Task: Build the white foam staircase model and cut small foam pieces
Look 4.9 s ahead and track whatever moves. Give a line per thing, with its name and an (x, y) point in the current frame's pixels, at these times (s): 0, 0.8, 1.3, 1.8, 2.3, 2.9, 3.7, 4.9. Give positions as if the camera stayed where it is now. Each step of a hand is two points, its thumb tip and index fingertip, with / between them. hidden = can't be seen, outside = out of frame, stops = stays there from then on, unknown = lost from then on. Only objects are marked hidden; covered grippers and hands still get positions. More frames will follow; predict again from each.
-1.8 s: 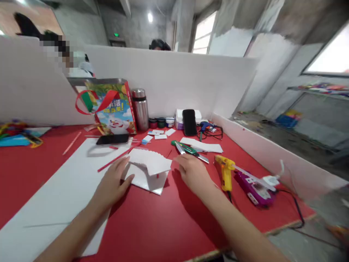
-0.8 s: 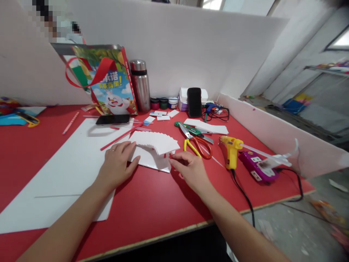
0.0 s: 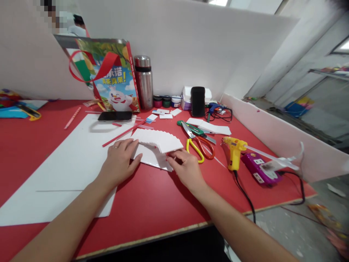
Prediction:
left hand: (140, 154)/(139, 141) (143, 152)/(145, 138) (159, 153)/(167, 147) (158, 153)/(167, 145) (158, 153)/(165, 145) (156, 154)/(164, 144) (149, 155)/(151, 153) (163, 162)/(168, 160)
right hand: (170, 158)/(167, 160) (169, 157)/(165, 159) (168, 158)/(165, 159) (168, 158)/(166, 161) (166, 158)/(163, 159) (166, 158)/(163, 161) (165, 159)/(161, 156) (169, 163)/(166, 161)

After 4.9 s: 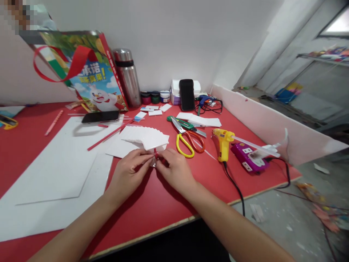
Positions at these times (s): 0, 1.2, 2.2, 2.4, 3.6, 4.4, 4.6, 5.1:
short red straw piece: (156, 156) (140, 151) (134, 159) (138, 158) (134, 145) (137, 152) (141, 153) (142, 153)
left hand: (150, 160)/(156, 157) (143, 153)/(146, 153) (138, 160)/(139, 162) (140, 158)/(142, 161) (136, 147)/(139, 145) (137, 155)/(139, 153) (140, 156)/(143, 155) (142, 157)/(144, 154)
right hand: (158, 160)/(154, 159) (161, 156)/(156, 157) (168, 145)/(162, 140) (165, 145)/(162, 147) (151, 136)/(152, 139) (157, 144)/(153, 144) (158, 146)/(154, 148) (160, 145)/(154, 147)

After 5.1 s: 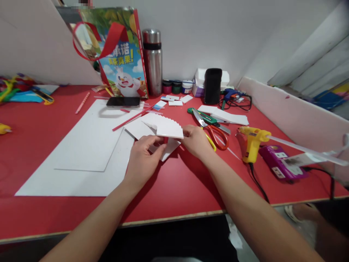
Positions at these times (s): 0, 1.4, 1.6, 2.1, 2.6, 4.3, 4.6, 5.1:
short red straw piece: (164, 141) (174, 158) (180, 159) (196, 162) hidden (215, 160) (184, 162) (159, 142)
scissors with yellow and red handles: (206, 127) (211, 130) (213, 132) (231, 181) (221, 182) (245, 168) (222, 157) (205, 138)
left hand: (164, 145)/(166, 143) (170, 147)/(181, 147) (178, 147)/(187, 149) (195, 163)/(196, 172) (201, 168)/(203, 179) (221, 155)/(218, 166) (192, 162)/(191, 163) (161, 143)/(160, 142)
right hand: (181, 137)/(175, 138) (212, 142)/(213, 129) (212, 144)/(212, 133) (228, 217)/(224, 168) (220, 210)/(213, 170) (232, 172)/(229, 170) (224, 166)/(221, 160) (206, 144)/(211, 143)

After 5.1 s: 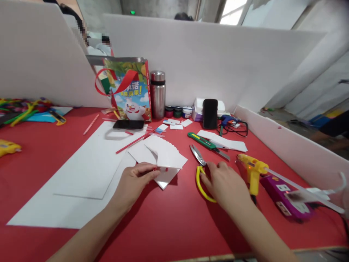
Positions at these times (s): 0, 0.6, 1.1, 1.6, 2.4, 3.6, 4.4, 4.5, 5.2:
white foam staircase model: (160, 158) (158, 156) (158, 155) (158, 155) (154, 150) (154, 153) (154, 152) (155, 151) (159, 153)
short red straw piece: (158, 169) hidden hidden hidden (160, 159) (159, 164) hidden hidden hidden
left hand: (161, 170)/(160, 168) (163, 170)/(167, 168) (162, 169)/(168, 167) (163, 169)/(169, 165) (159, 157)/(163, 155) (158, 165)/(163, 165) (159, 164)/(163, 165) (160, 164)/(164, 165) (161, 164)/(165, 161)
right hand: (205, 171)/(209, 170) (174, 168)/(171, 152) (174, 167)/(171, 154) (175, 167)/(171, 153) (172, 151)/(163, 141) (172, 162)/(163, 148) (172, 158)/(164, 148) (172, 157)/(164, 148) (180, 163)/(173, 148)

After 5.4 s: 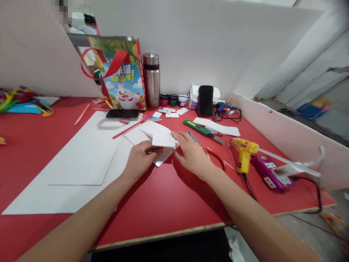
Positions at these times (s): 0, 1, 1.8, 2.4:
short red straw piece: hidden hidden (156, 150) (183, 177)
left hand: (158, 150)/(162, 149) (159, 150)/(162, 150) (158, 154)/(156, 155) (190, 178)/(184, 178)
right hand: (177, 149)/(170, 134) (174, 152)/(169, 153) (174, 156)/(172, 161) (247, 161)/(248, 160)

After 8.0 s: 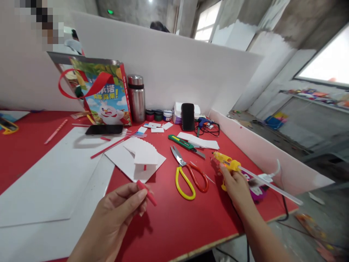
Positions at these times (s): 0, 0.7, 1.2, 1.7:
short red straw piece: (146, 193) (139, 190) (138, 183) (149, 180)
left hand: (148, 193)/(146, 192) (145, 188)/(143, 189) (140, 184)/(140, 182) (150, 180)/(152, 177)

